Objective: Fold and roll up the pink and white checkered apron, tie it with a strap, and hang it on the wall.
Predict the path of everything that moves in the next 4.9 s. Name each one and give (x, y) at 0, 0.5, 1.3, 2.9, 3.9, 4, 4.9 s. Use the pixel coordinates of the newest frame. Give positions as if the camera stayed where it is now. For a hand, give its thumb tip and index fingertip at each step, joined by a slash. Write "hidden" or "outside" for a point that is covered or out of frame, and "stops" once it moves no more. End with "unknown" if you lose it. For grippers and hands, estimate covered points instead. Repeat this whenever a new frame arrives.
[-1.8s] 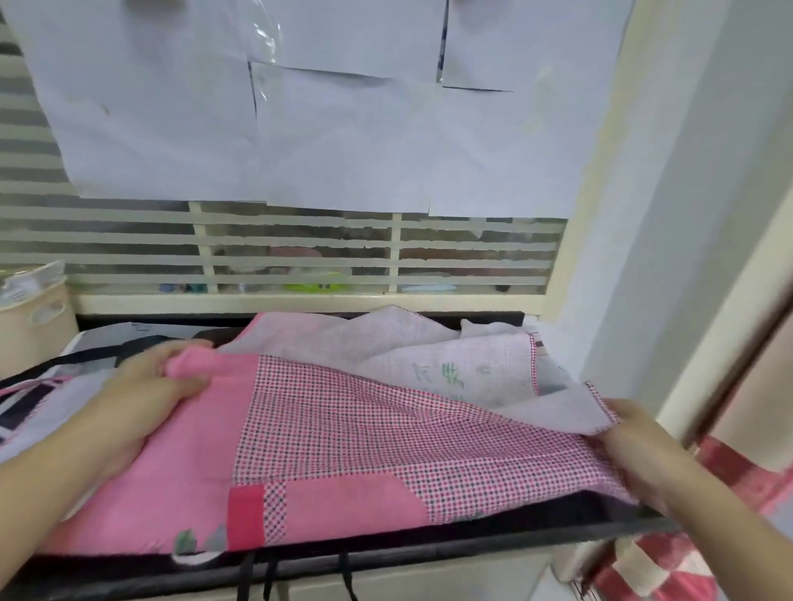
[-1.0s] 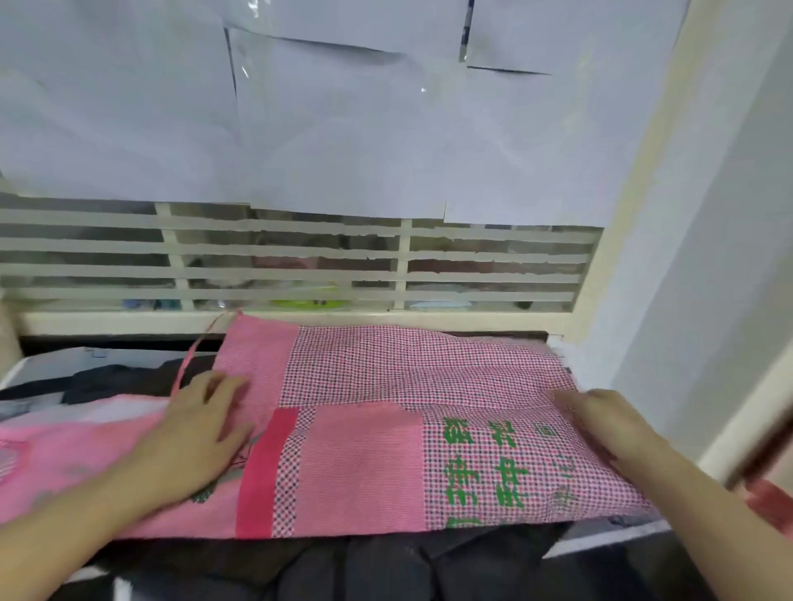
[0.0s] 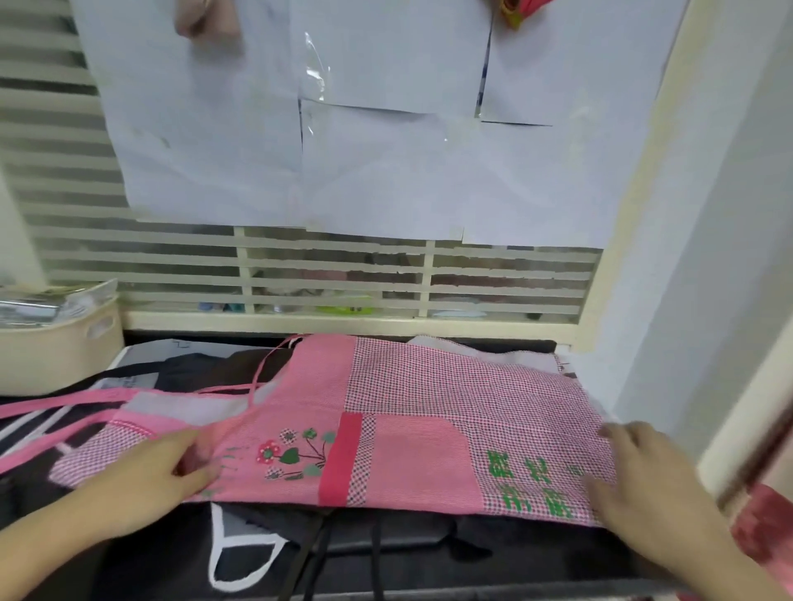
pink and white checkered apron: (378, 427) (384, 411) (373, 315) (363, 471) (396, 459) (401, 456) (363, 431)
left hand: (213, 476)/(191, 480) (318, 452)/(323, 412) (212, 259)/(238, 261) (246, 442)/(232, 445) (295, 397)/(294, 396) (289, 388)/(299, 375) (262, 364)/(269, 328)
right hand: (589, 494)/(602, 452) (542, 419)/(557, 434) (571, 265)/(573, 277) (549, 477)/(531, 475) (534, 360)/(534, 350) (514, 400)/(510, 392) (423, 391)/(427, 372)

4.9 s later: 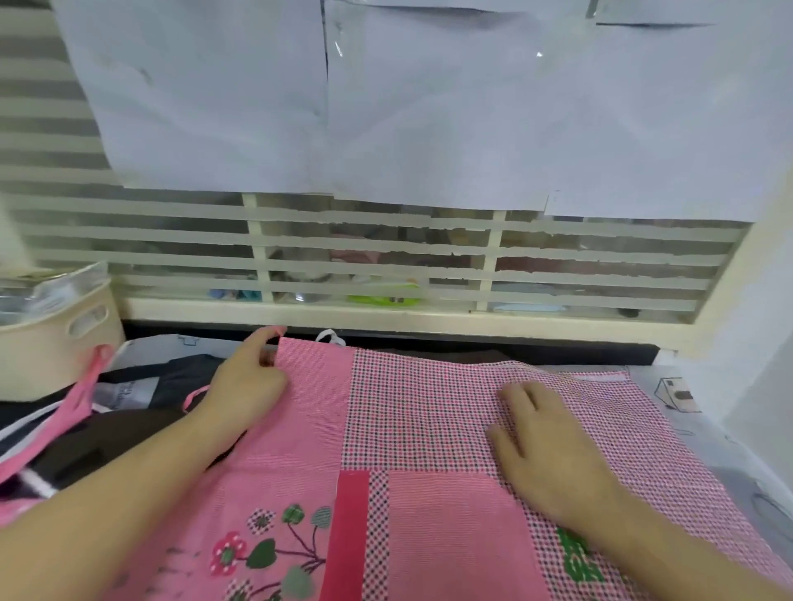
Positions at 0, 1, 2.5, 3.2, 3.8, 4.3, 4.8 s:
pink and white checkered apron: (409, 471) (399, 472) (346, 532) (403, 556) (412, 563) (400, 539) (381, 565)
left hand: (280, 373)/(289, 326) (299, 366)/(316, 372) (189, 551)/(216, 481) outside/(401, 591) outside outside (123, 570)/(137, 583)
right hand: (491, 422)/(494, 393) (486, 440)/(485, 429) (358, 551)/(359, 478) outside/(558, 552) outside outside outside

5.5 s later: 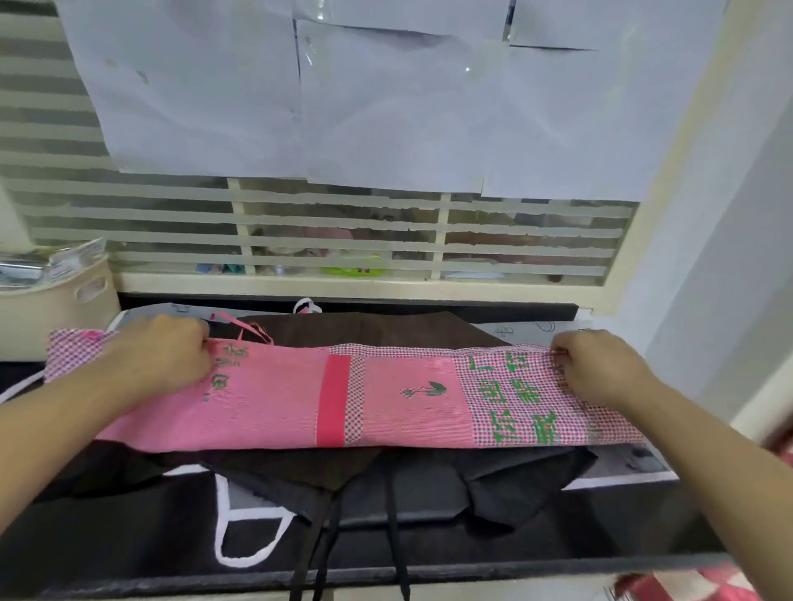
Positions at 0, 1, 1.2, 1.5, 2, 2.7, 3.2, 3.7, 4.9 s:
pink and white checkered apron: (365, 397) (359, 396) (357, 395) (355, 397) (353, 395) (338, 392) (354, 396) stops
left hand: (201, 347)/(190, 356) (307, 392)/(297, 357) (302, 388)/(286, 355) (299, 389)/(279, 356) (248, 330)/(251, 343) (258, 524)/(278, 527) (354, 414)/(349, 370) (366, 430)/(352, 404) (370, 428)/(347, 365)
right hand: (568, 361)/(557, 367) (525, 394)/(526, 367) (560, 395)/(562, 371) (429, 385)/(428, 361) (362, 392)/(366, 399) (363, 396)/(371, 403) (379, 391)/(375, 361) (570, 393)/(598, 389) (535, 380)/(534, 376)

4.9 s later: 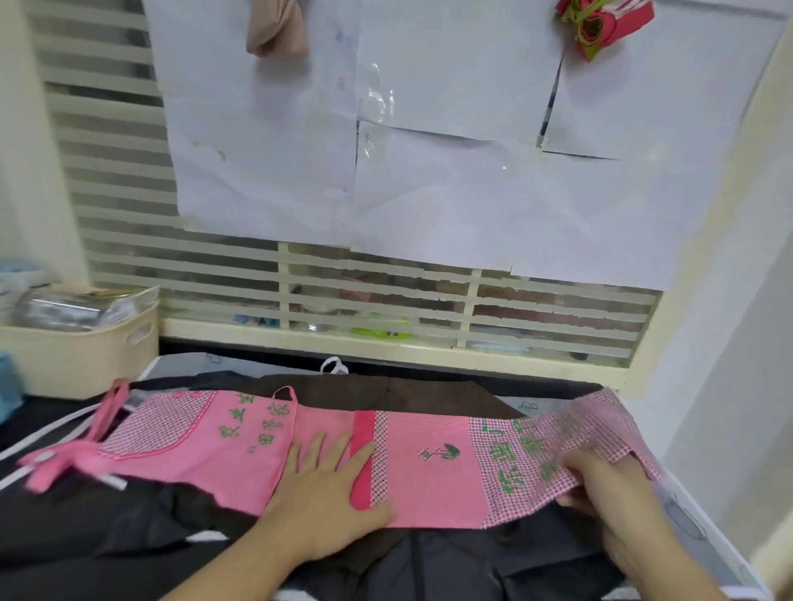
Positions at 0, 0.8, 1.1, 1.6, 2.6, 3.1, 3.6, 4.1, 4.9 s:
pink and white checkered apron: (382, 468) (267, 455) (262, 464) (232, 485) (232, 486) (248, 481) (353, 505) (351, 509) (277, 516)
left hand: (394, 504)/(372, 432) (194, 440)/(214, 410) (156, 446)/(183, 422) (71, 530)/(74, 480) (267, 526)/(258, 459) (285, 523)/(278, 501) (387, 530)/(376, 470) (404, 565)/(376, 459) (230, 485)/(246, 486)
right hand: (564, 466)/(562, 462) (400, 505)/(398, 444) (384, 487)/(397, 449) (370, 499)/(365, 450) (358, 477)/(385, 440) (389, 470)/(374, 481) (494, 493)/(483, 496) (449, 502)/(466, 525) (344, 591)/(323, 529)

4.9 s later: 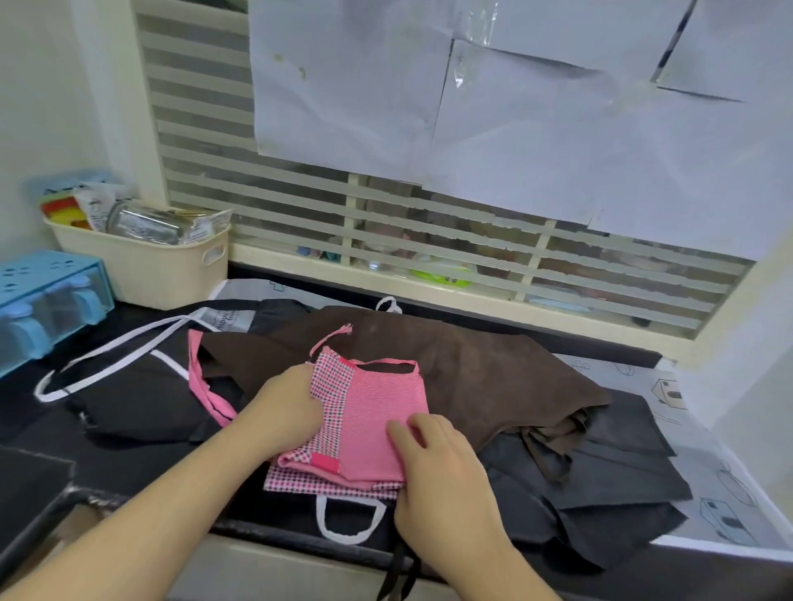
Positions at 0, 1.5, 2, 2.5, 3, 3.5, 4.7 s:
pink and white checkered apron: (353, 427) (352, 423) (322, 425) (310, 421) (317, 431) stops
left hand: (310, 396)/(324, 399) (388, 462)/(372, 394) (332, 390)/(358, 386) (300, 399)/(318, 388) (330, 415)/(346, 389) (336, 414)/(347, 382) (325, 413)/(342, 373)
right hand: (416, 497)/(395, 444) (401, 454)/(414, 447) (350, 445)/(318, 401) (324, 484)/(312, 436) (321, 506)/(322, 495) (327, 516)/(331, 533) (314, 426)/(323, 381)

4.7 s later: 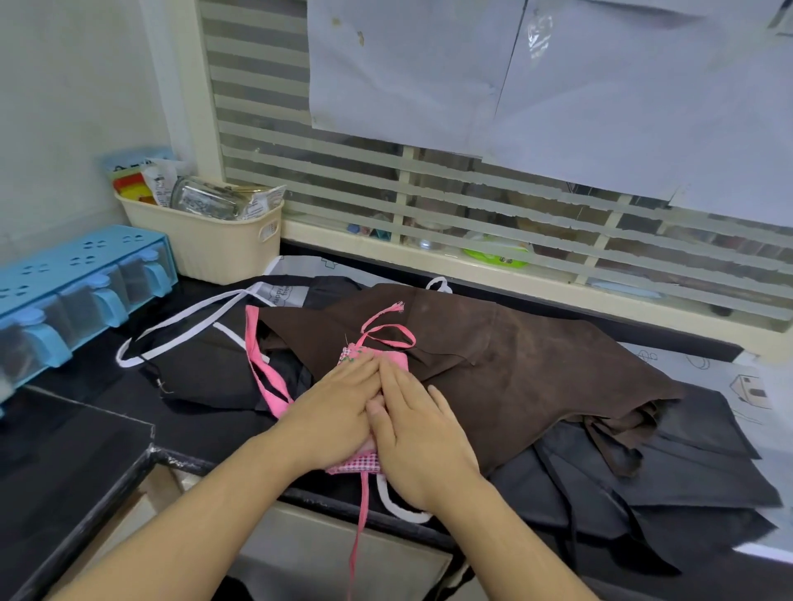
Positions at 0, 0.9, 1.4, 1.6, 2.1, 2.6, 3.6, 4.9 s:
pink and white checkered apron: (369, 406) (367, 384) (372, 373) (374, 369) (429, 341) (507, 343) (480, 298) (483, 305)
left hand: (383, 392)/(398, 352) (315, 430)/(363, 398) (357, 358)/(336, 375) (357, 366)/(335, 355) (415, 333)/(404, 345) (516, 346)/(514, 339) (485, 289)/(494, 283) (485, 295)/(488, 284)
right hand: (374, 404)/(381, 360) (403, 398)/(401, 413) (400, 364)/(415, 381) (397, 360)/(411, 359) (443, 342)/(449, 337) (521, 347)/(541, 345) (502, 337)/(506, 349) (503, 337)/(499, 353)

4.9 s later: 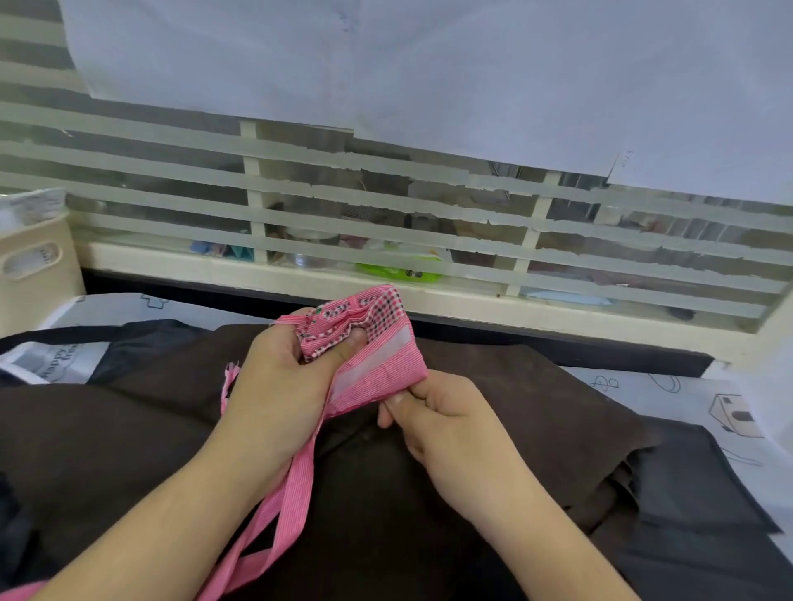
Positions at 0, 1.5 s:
pink and white checkered apron: (359, 351) (368, 399)
left hand: (359, 335)/(366, 316) (338, 310)/(345, 327)

